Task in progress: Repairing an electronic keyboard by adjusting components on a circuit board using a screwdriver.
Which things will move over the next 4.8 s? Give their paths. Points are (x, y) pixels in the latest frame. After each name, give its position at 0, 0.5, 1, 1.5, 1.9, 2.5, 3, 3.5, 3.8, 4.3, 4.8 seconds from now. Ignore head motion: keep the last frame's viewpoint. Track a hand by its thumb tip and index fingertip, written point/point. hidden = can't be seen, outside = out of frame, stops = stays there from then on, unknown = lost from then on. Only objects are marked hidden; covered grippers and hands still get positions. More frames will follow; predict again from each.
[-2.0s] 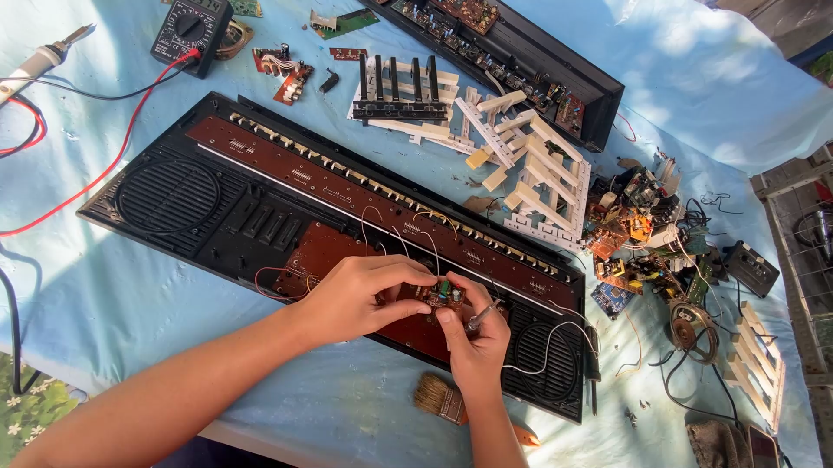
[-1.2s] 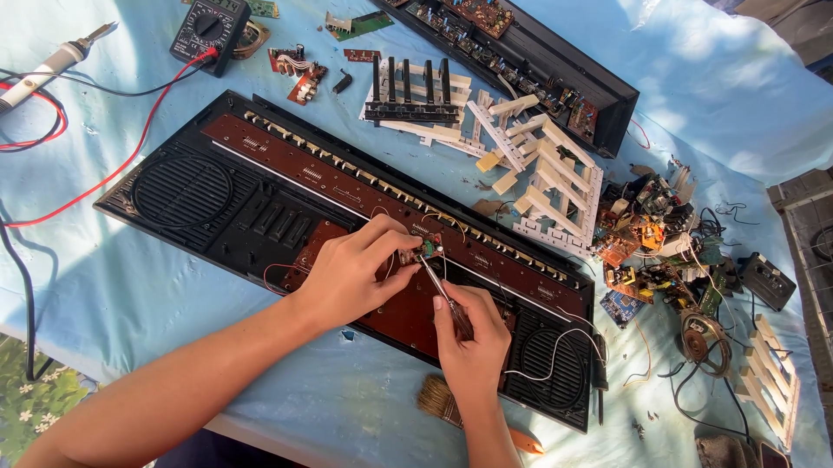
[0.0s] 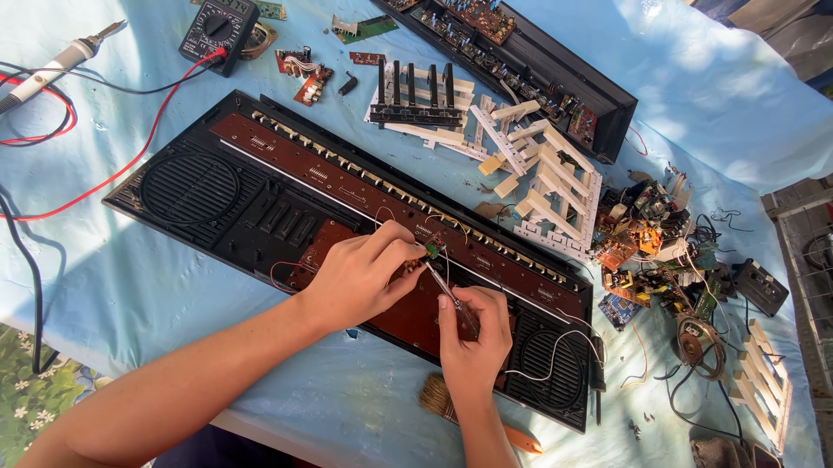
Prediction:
small circuit board with green component: (424, 255) (424, 253) (421, 256) (426, 256) (425, 253) (438, 284) (439, 300) (436, 276) (435, 276) (438, 262) (433, 261)
left hand: (420, 264)/(415, 255) (418, 264)/(416, 250) (422, 272)/(416, 249) (421, 268)/(420, 254) (427, 277)/(427, 247) (434, 326)/(449, 259) (434, 347)/(447, 276) (431, 299)/(451, 277) (427, 285)/(446, 270) (429, 287)/(444, 281) (424, 281)/(437, 276)
right hand: (445, 300)/(454, 291) (449, 295)/(458, 288) (452, 289)/(461, 285) (456, 286)/(462, 287) (452, 288)/(459, 288) (456, 312)/(464, 306) (453, 311)/(462, 306) (458, 307)/(456, 294) (457, 309)/(448, 298) (448, 303)/(457, 296) (451, 307)/(451, 293)

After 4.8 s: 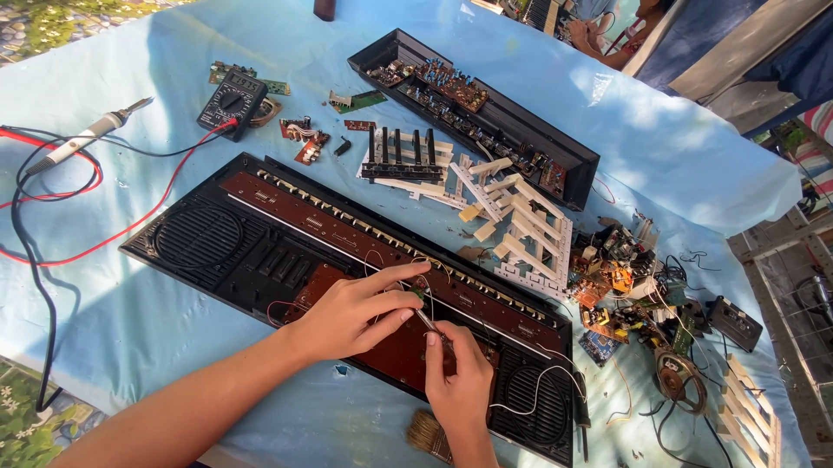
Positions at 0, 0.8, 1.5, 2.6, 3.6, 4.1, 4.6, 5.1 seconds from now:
small circuit board with green component: (414, 294) (396, 305) stops
left hand: (406, 311)/(417, 308) (399, 316)/(401, 313) (399, 313)/(399, 312) (400, 310)/(396, 313) (399, 309)/(397, 311) (401, 314)/(401, 314) (405, 318)/(407, 308) (405, 331)/(411, 308)

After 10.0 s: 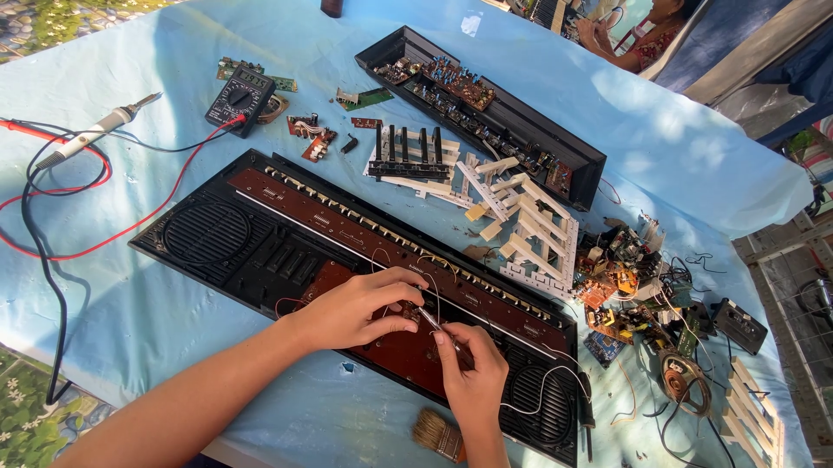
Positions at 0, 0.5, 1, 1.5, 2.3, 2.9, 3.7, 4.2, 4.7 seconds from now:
small circuit board with green component: (405, 308) (404, 306) (403, 300) (406, 289) (421, 303) (438, 328) (434, 328) (434, 327) (431, 316)
small screwdriver with clear handle: (444, 333) (447, 336) (449, 325) (457, 325) (490, 328) (465, 342) stops
left hand: (413, 330)/(420, 307) (411, 323)/(418, 301) (409, 318)/(416, 294) (407, 313)/(415, 290) (421, 333)/(415, 247) (436, 361)/(442, 283) (431, 349)/(443, 307) (428, 351)/(445, 307) (427, 333)/(443, 295)
right hand: (439, 336)/(443, 329) (435, 340)/(447, 325) (453, 337)/(455, 323) (455, 336)/(465, 324) (489, 344)/(481, 331) (443, 349)/(438, 341) (442, 349)/(437, 346) (439, 348)/(438, 342) (456, 351)/(435, 341)

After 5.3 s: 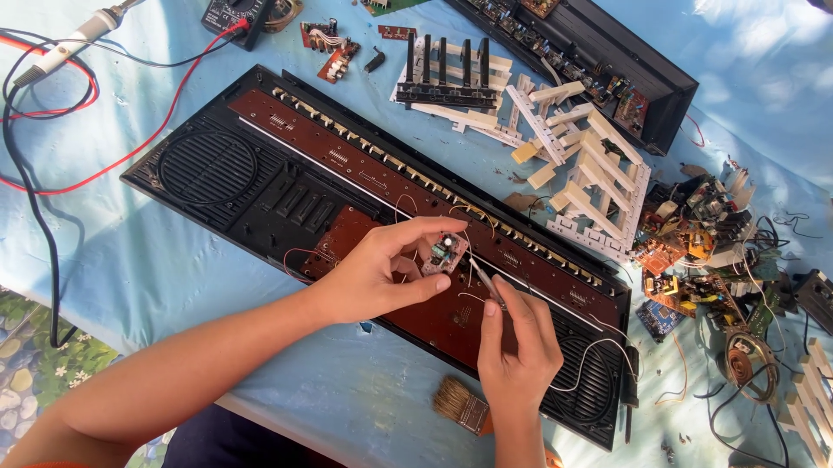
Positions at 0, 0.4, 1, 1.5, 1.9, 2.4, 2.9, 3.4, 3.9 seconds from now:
small circuit board with green component: (444, 254) (438, 254) (441, 265) (446, 267) (447, 268) (447, 268) (426, 257) (423, 251) (446, 264)
left hand: (447, 281)/(466, 228) (441, 279)/(461, 235) (445, 286)/(469, 242) (449, 293)/(471, 249) (450, 294)/(472, 250) (450, 290)/(472, 250) (424, 279)/(451, 234) (421, 274)/(445, 230) (440, 284)/(468, 244)

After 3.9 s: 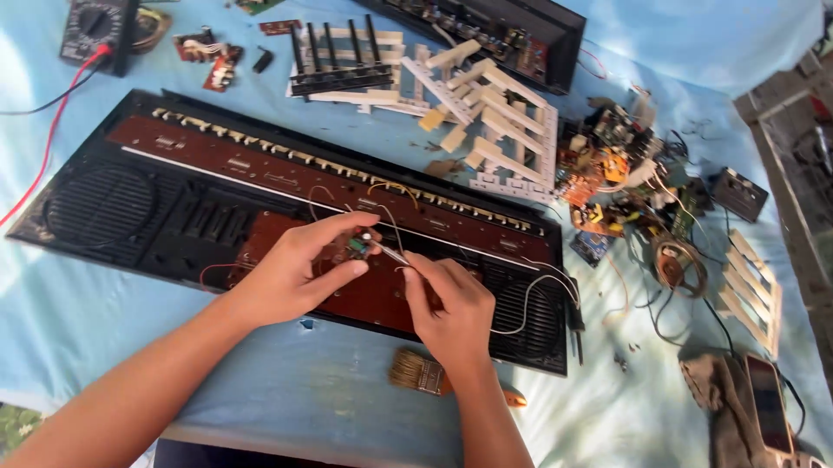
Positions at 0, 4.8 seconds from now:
right hand: (410, 269)/(404, 255) (805, 467)/(828, 455)

